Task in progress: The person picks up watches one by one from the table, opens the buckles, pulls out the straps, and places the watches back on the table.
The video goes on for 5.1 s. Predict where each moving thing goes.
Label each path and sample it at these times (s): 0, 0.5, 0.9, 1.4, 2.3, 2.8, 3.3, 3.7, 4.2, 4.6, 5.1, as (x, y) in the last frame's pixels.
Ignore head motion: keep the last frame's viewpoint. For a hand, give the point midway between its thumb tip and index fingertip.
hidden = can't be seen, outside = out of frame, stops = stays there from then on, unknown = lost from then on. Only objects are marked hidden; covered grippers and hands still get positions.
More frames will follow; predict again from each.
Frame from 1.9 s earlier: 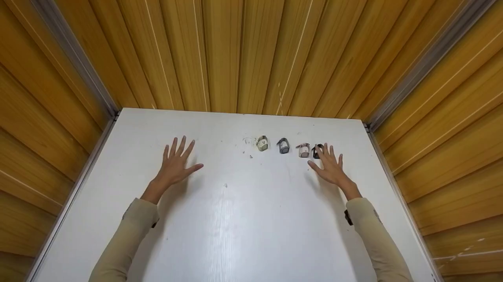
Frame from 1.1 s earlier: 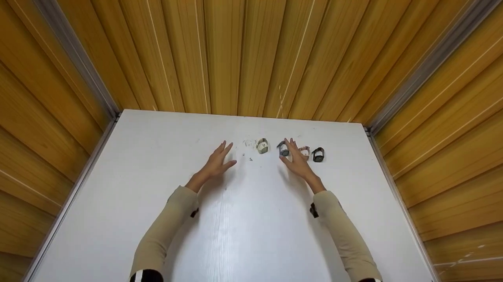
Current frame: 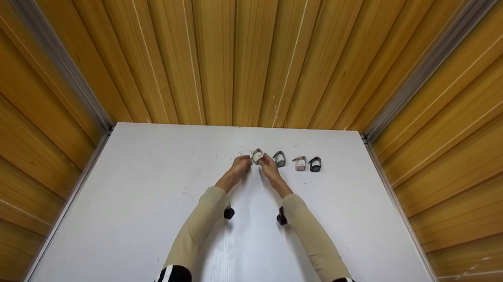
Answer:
cream wristwatch: (257, 157) (256, 162) (256, 164) (257, 162) (255, 164) (250, 171) (245, 173) stops
left hand: (255, 162) (253, 166) (254, 167) (255, 165) (255, 165) (252, 171) (245, 173) (247, 176) stops
right hand: (265, 159) (266, 162) (265, 164) (264, 163) (264, 161) (262, 170) stops

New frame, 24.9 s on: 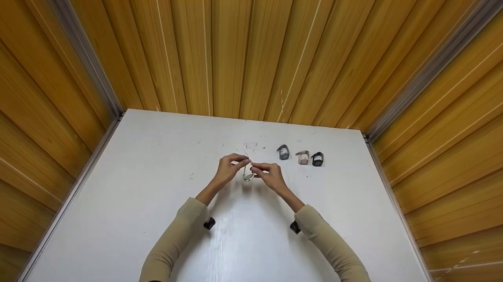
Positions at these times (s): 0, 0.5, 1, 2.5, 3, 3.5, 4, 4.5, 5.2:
cream wristwatch: (248, 173) (249, 173) (250, 174) (245, 171) (246, 169) (235, 166) (218, 164) (212, 162) (211, 162)
left hand: (254, 163) (254, 163) (254, 163) (239, 151) (235, 152) (227, 154) (211, 151) (203, 152) (202, 147)
right hand: (257, 169) (256, 168) (256, 168) (263, 168) (263, 161) (253, 156) (234, 152) (228, 154) (245, 151)

